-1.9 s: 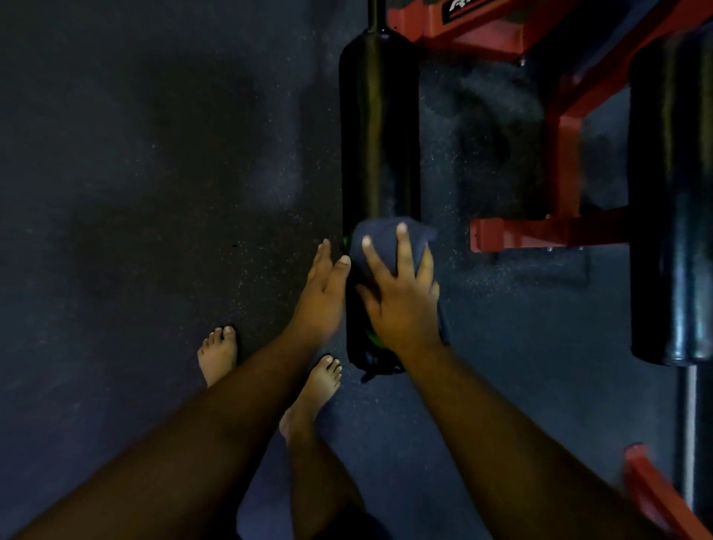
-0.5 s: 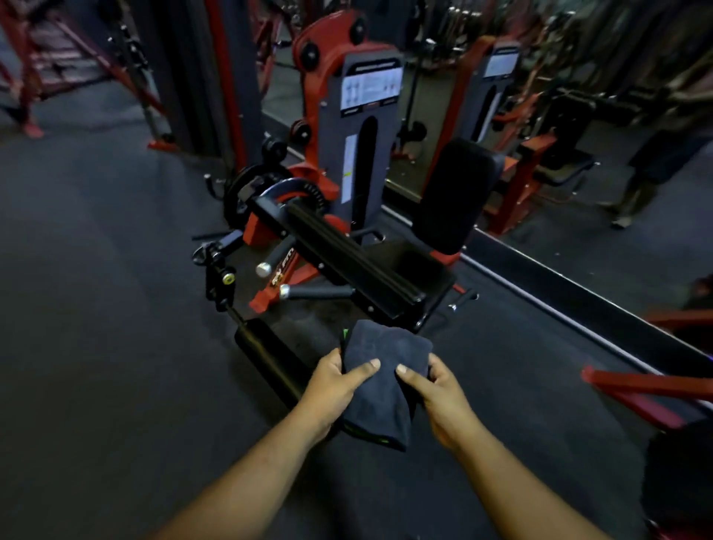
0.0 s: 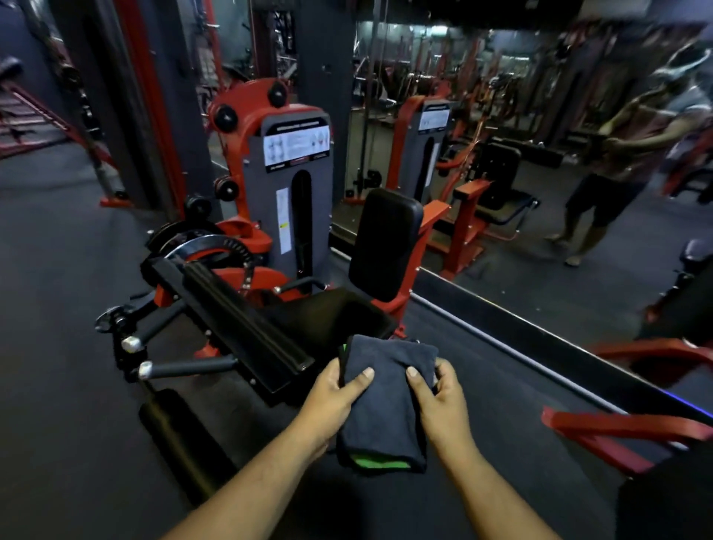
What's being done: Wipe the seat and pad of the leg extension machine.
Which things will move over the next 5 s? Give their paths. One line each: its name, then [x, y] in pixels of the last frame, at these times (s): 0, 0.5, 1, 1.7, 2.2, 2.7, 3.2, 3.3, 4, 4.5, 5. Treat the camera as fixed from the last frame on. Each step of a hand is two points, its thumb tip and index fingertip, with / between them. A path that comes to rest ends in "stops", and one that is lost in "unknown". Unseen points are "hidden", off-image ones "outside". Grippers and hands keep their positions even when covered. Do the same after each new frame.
dark gray and green cleaning cloth: [385, 401] [428, 293] [418, 227] [402, 201] [399, 204] [402, 213] [403, 228] [396, 223] [364, 256] [375, 272] [395, 217]
left hand: [372, 370]/[367, 358] [411, 270]/[410, 269] [404, 218]/[399, 217] [394, 219]/[377, 221] [396, 233]/[377, 223] [399, 245]/[376, 236] [399, 253]/[377, 244] [398, 253]/[375, 248] [386, 288]/[366, 286] [388, 299]/[366, 300] [400, 252]/[376, 248]
right hand: [411, 372]/[415, 364] [444, 269]/[453, 265] [426, 217]/[435, 202] [392, 210]/[390, 192] [398, 219]/[390, 206] [400, 232]/[389, 221] [405, 245]/[391, 238] [394, 239]/[382, 233] [359, 272]/[348, 264] [375, 286]/[363, 284] [391, 232]/[378, 225]

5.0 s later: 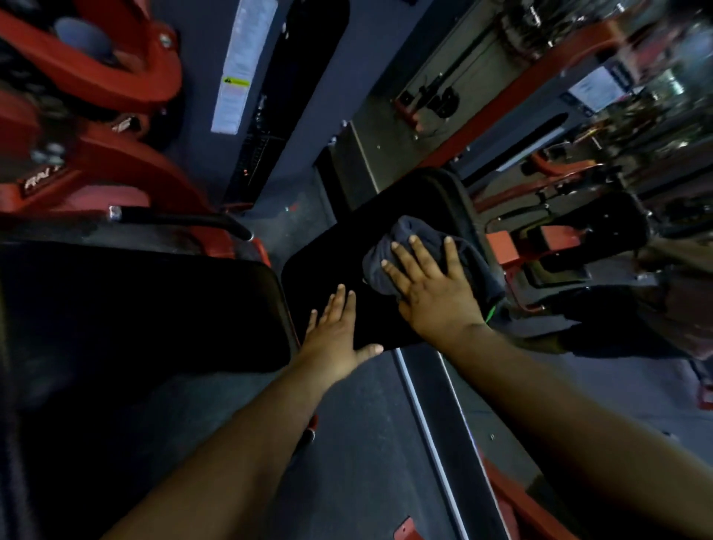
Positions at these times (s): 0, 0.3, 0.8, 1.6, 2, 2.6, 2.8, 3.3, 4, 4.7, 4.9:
dark gray and green cleaning cloth: [432, 269] [457, 298] [362, 336] [320, 325] [335, 266] [463, 239] [448, 211] [478, 269] [478, 268] [426, 324] [389, 331]
left hand: [382, 342]/[349, 287] [388, 359]/[358, 298] [321, 383]/[294, 340] [277, 369]/[260, 330] [301, 342]/[280, 301] [421, 310]/[397, 246] [428, 307]/[405, 241] [434, 310]/[408, 246] [432, 312]/[410, 249] [377, 381]/[352, 323] [355, 393]/[331, 342]
right hand: [397, 294]/[386, 254] [421, 332]/[411, 288] [339, 351]/[316, 325] [293, 354]/[278, 325] [303, 269]/[293, 245] [422, 249]/[441, 194] [414, 200]/[419, 156] [448, 255]/[481, 202] [462, 296]/[478, 247] [418, 346]/[391, 322] [377, 359]/[352, 336]

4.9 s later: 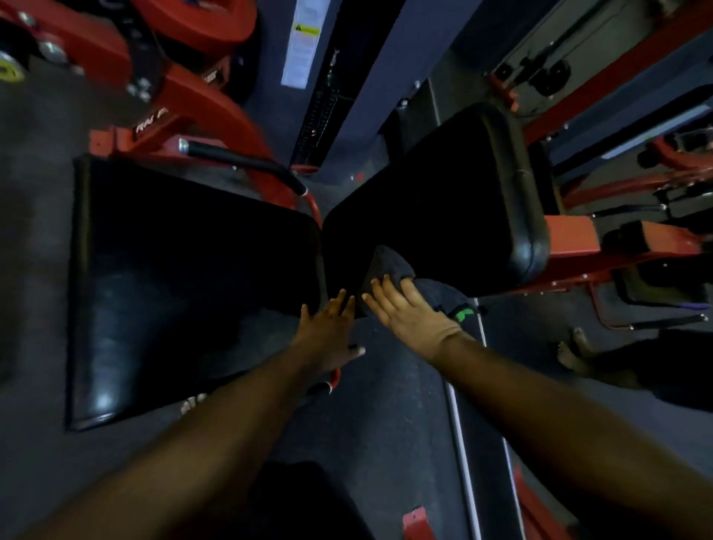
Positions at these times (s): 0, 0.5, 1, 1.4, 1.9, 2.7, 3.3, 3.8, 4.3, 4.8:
dark gray and green cleaning cloth: [410, 292] [357, 302] [344, 274] [344, 224] [436, 180] [478, 206] [492, 263] [471, 395] outside hidden
left hand: [365, 347]/[351, 294] [325, 340]/[308, 302] [307, 311]/[300, 272] [308, 284]/[301, 247] [360, 260]/[351, 210] [394, 275]/[384, 215] [451, 300]/[430, 232] [437, 372]/[427, 341] outside unknown
right hand: [393, 317]/[371, 290] [333, 327]/[317, 300] [323, 299]/[309, 270] [319, 226]/[319, 204] [419, 179]/[413, 137] [449, 219]/[453, 166] [475, 286]/[474, 245] [485, 411]/[538, 313] outside unknown

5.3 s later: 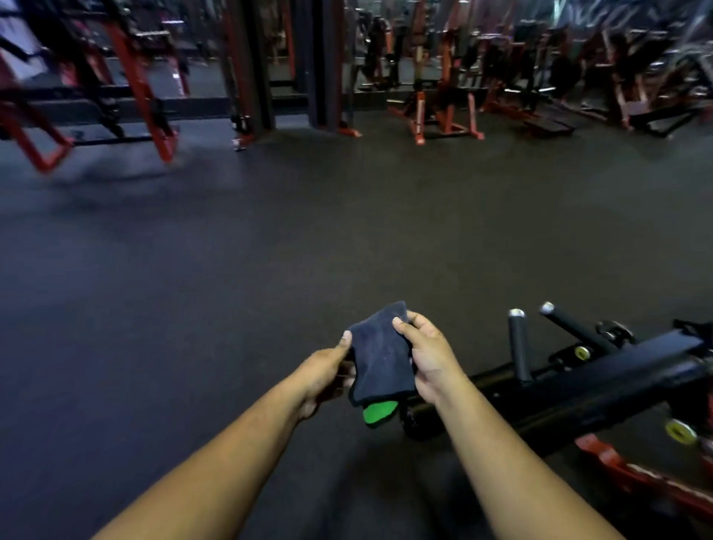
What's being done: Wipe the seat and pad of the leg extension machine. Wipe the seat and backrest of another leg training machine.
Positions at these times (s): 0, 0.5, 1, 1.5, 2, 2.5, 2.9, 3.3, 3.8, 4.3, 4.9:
dark gray and green cleaning cloth: [381, 359] [299, 289] [248, 228] [238, 177] [206, 150] [198, 118] [206, 113] [202, 101] [193, 83] [197, 62] [197, 57]
left hand: [351, 330]/[364, 361] [282, 266]/[288, 267] [222, 207]/[249, 230] [220, 164]/[211, 167] [191, 139]/[184, 134] [188, 106]/[185, 96] [193, 99]/[200, 111] [191, 96]/[187, 97] [186, 76]/[184, 69] [189, 54]/[188, 56] [193, 52]/[194, 54]
right hand: [392, 320]/[389, 318] [314, 257]/[313, 262] [260, 206]/[257, 200] [253, 164]/[253, 162] [220, 139]/[225, 138] [218, 108]/[212, 120] [211, 103]/[208, 102] [208, 94]/[207, 91] [202, 77]/[204, 77] [203, 55]/[205, 55] [200, 54]/[199, 58]

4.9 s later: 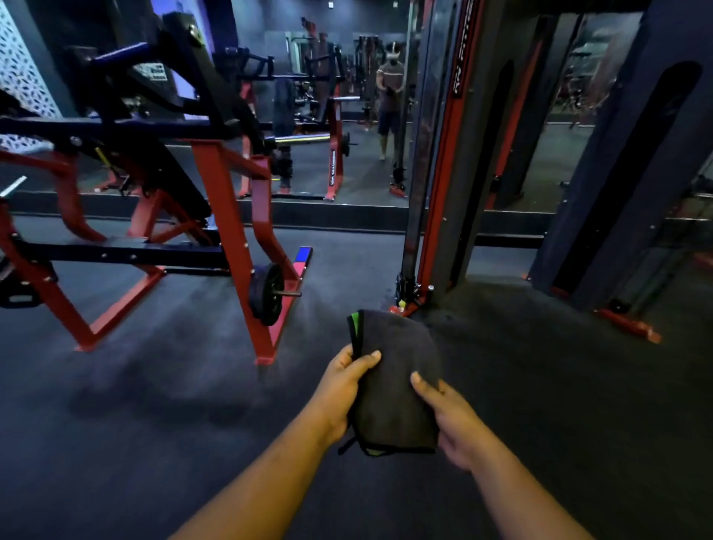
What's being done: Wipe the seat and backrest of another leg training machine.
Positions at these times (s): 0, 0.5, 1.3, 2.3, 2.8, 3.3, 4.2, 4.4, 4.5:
dark gray and green cleaning cloth: [393, 382] [399, 277] [373, 187] [379, 148] [368, 131] [318, 132] [247, 142] [241, 150] [239, 152]
left hand: [379, 359]/[380, 350] [386, 268]/[382, 262] [367, 178]/[364, 178] [374, 140]/[374, 146] [363, 122]/[364, 127] [308, 129]/[310, 131] [242, 144]/[244, 150] [239, 151]/[240, 154] [238, 155]/[235, 157]
right hand: [411, 378]/[401, 374] [412, 256]/[410, 260] [379, 183]/[380, 181] [383, 139]/[387, 138] [373, 119]/[373, 123] [318, 126]/[316, 126] [250, 142]/[246, 141] [251, 147]/[247, 148] [243, 144]/[240, 150]

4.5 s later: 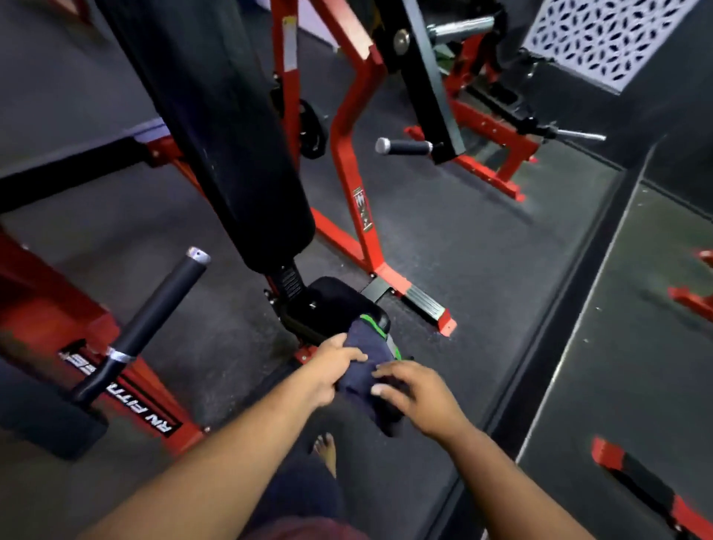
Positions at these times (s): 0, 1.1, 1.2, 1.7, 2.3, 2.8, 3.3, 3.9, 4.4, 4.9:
dark gray and green cleaning cloth: [371, 369] [372, 308] [372, 310] [370, 308] [369, 308] [366, 306] [368, 308] [369, 311] [344, 299] [323, 293]
left hand: [364, 362]/[367, 352] [339, 321]/[320, 320] [340, 319]/[320, 318] [341, 320]/[321, 317] [341, 321]/[321, 318] [342, 322]/[321, 319] [341, 322]/[321, 319] [339, 324]/[318, 318] stops
right hand: [373, 386]/[375, 374] [353, 315]/[348, 296] [354, 312]/[348, 297] [355, 311]/[348, 296] [357, 308]/[348, 298] [354, 309]/[344, 299] [356, 314]/[345, 301] [358, 316]/[345, 306] [337, 308]/[322, 300] [314, 299]/[300, 296]

